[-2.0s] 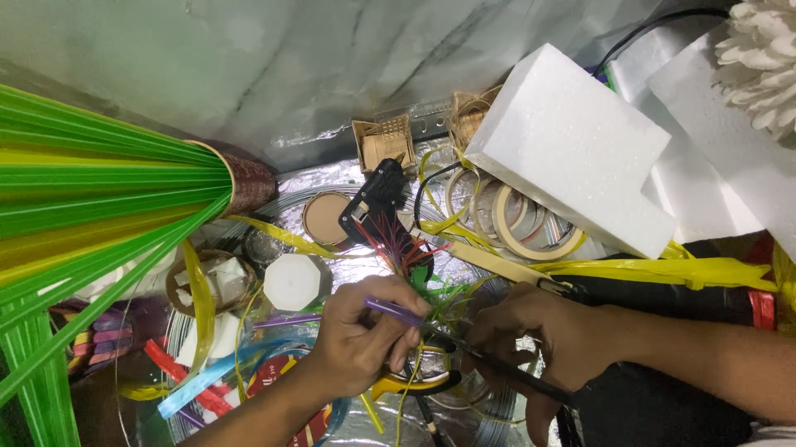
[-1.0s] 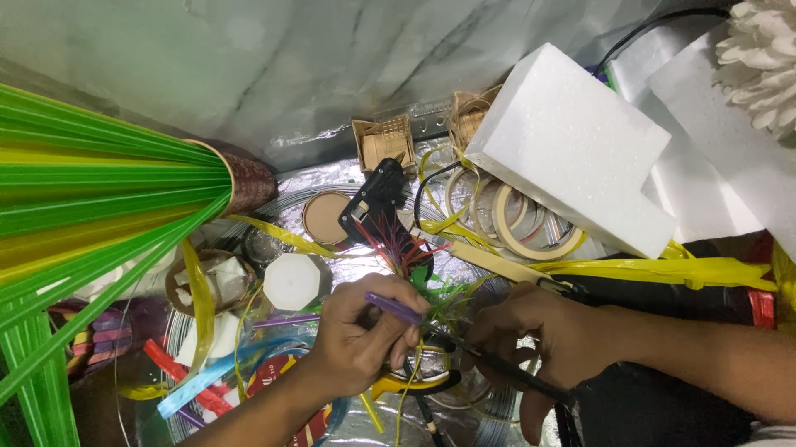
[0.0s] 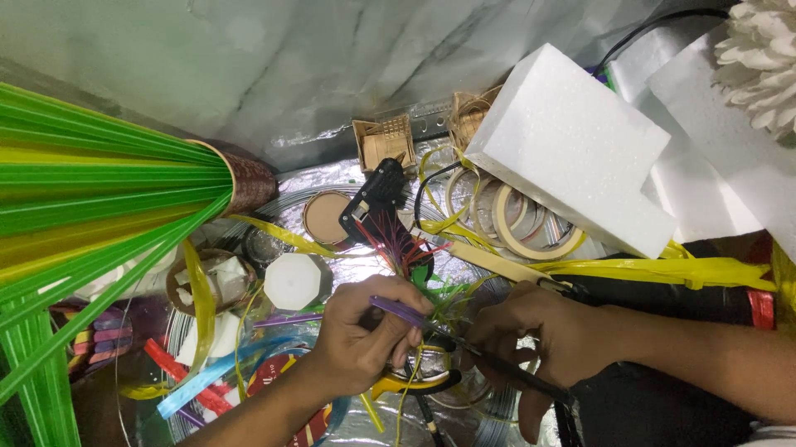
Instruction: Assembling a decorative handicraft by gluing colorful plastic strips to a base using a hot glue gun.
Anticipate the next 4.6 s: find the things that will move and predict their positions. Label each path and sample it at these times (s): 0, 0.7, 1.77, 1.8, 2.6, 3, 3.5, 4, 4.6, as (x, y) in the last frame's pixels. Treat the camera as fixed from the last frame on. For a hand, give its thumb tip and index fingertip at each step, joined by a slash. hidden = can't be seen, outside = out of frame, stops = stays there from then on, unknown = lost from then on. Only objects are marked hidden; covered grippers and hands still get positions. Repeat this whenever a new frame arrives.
short purple plastic strip: (398, 312) (402, 313) (379, 298) (379, 298) (386, 304) (386, 305) (391, 310) stops
left hand: (409, 305)/(426, 309) (413, 306)/(430, 310) (397, 301)/(407, 302) (398, 301)/(408, 302) (403, 304)/(415, 308) (403, 304)/(415, 308) (406, 305)/(421, 310) stops

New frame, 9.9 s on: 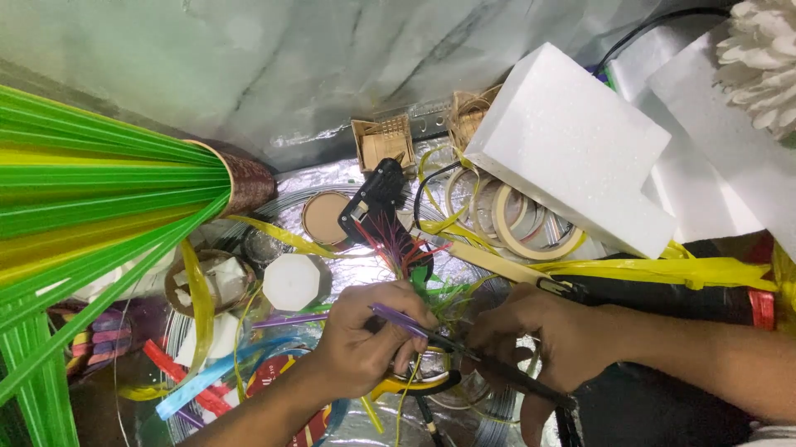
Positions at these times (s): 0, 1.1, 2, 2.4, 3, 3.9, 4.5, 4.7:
short purple plastic strip: (399, 320) (375, 303) (384, 309) (391, 291) stops
black-handled scissors: (499, 370) (488, 362) (491, 364) (495, 352) (486, 348) stops
left hand: (418, 309)/(431, 323) (402, 307)/(407, 309) (408, 307)/(415, 313) (396, 314)/(416, 296) (382, 293)/(388, 284) (369, 285)/(378, 272) (366, 284)/(381, 276) (361, 283)/(379, 274)
right hand: (532, 435)/(465, 372) (546, 435)/(479, 372) (535, 434)/(465, 365) (521, 426)/(466, 329) (505, 420)/(464, 330) (508, 418)/(461, 328) (516, 420)/(459, 332) (518, 420)/(459, 338)

